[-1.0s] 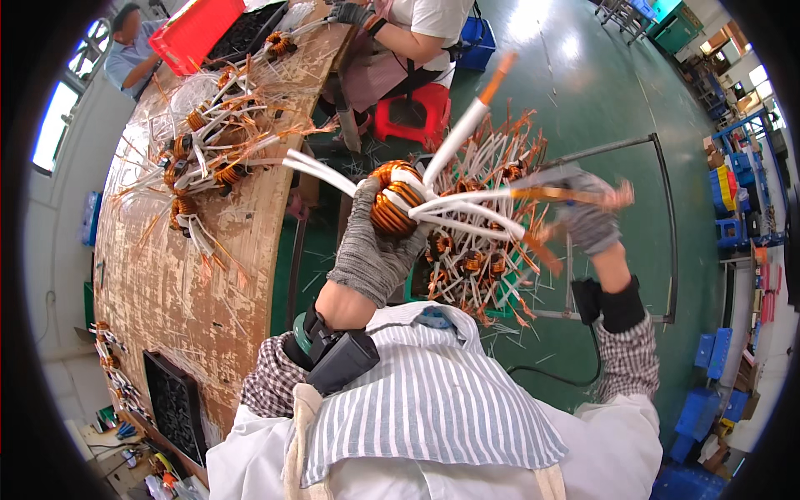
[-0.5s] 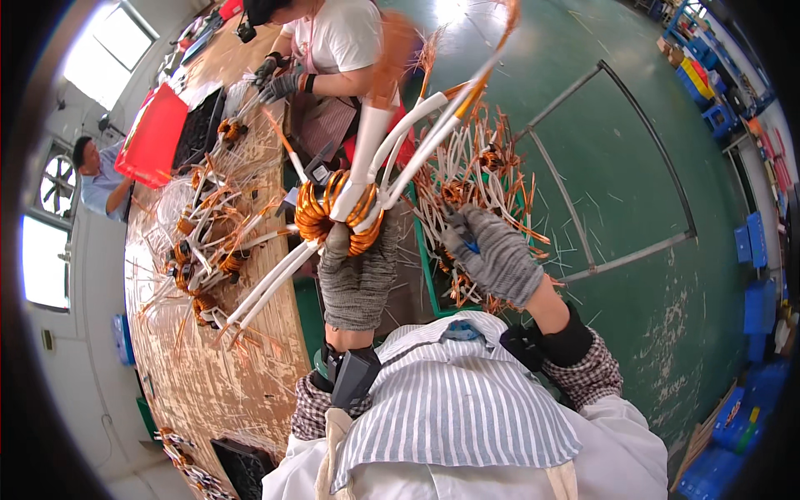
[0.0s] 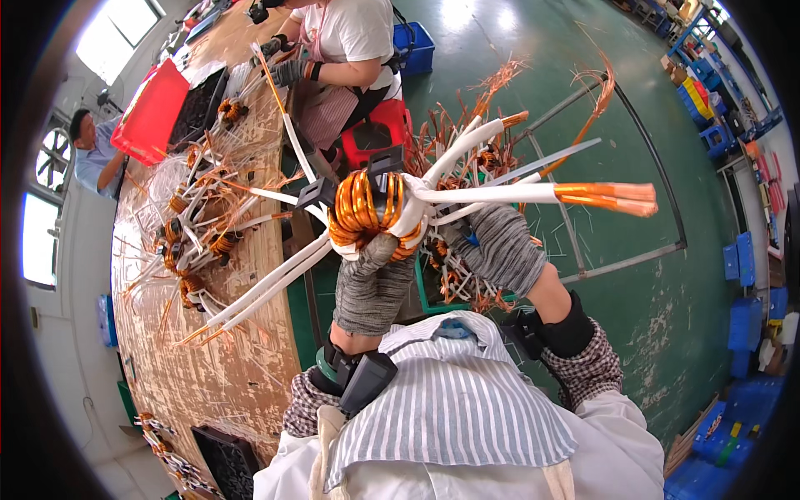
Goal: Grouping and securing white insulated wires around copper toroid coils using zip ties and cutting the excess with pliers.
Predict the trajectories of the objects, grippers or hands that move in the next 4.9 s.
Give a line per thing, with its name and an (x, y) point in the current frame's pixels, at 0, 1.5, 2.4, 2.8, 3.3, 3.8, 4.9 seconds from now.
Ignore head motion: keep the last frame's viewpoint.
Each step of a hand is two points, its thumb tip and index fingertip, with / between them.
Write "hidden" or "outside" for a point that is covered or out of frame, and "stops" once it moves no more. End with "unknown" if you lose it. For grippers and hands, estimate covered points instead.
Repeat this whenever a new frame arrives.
copper toroid coil with white wires: (372, 212) (410, 229) (170, 234) (203, 231) hidden hidden (159, 218)
copper toroid coil with white wires: hidden hidden hidden hidden hidden (479, 190) (496, 159)
blue-handled cutting pliers: (470, 235) (477, 234) (454, 157) (522, 327) (510, 346) (512, 392) (583, 230)
left hand: (386, 240)/(379, 197) (414, 266)/(388, 204) (144, 222)/(154, 220) (158, 223)/(138, 217) (415, 200)/(421, 197) (480, 201)/(486, 200) (555, 159)/(526, 129)
right hand: (449, 238)/(457, 217) (487, 258)/(480, 245) (450, 143)/(440, 150) (520, 299)/(511, 309) (509, 335)/(499, 340) (512, 376)/(500, 379) (585, 215)/(580, 223)

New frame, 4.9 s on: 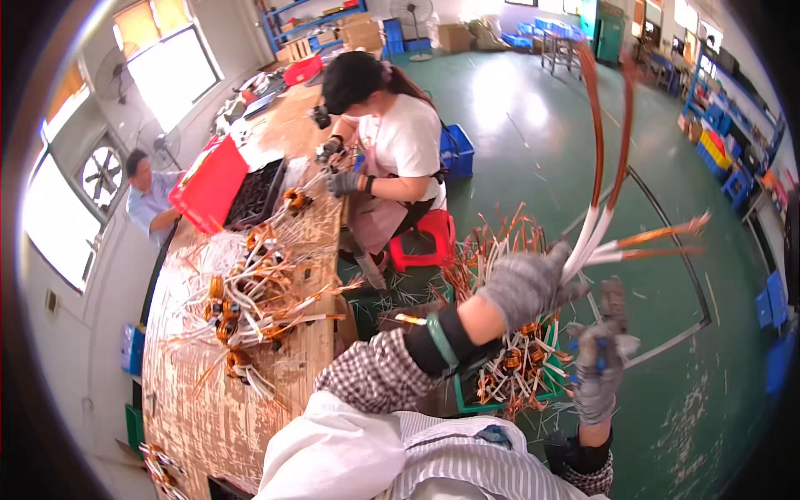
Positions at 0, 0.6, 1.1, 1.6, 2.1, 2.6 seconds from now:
copper toroid coil with white wires: (531, 290) (410, 366) (408, 365) (443, 367) (428, 325) (421, 345)
blue-handled cutting pliers: (598, 350) (428, 345) (445, 110) (539, 172) (539, 307) (426, 360)
left hand: (580, 287)/(557, 261) (426, 352)/(442, 334) (378, 338)/(431, 318) (430, 375)/(469, 332) (452, 348)/(427, 305) (435, 340)/(439, 324)
right hand: (598, 338)/(596, 344) (403, 374)/(400, 352) (416, 96)/(411, 119) (543, 130)/(542, 155) (531, 301)/(514, 289) (415, 354)/(401, 329)

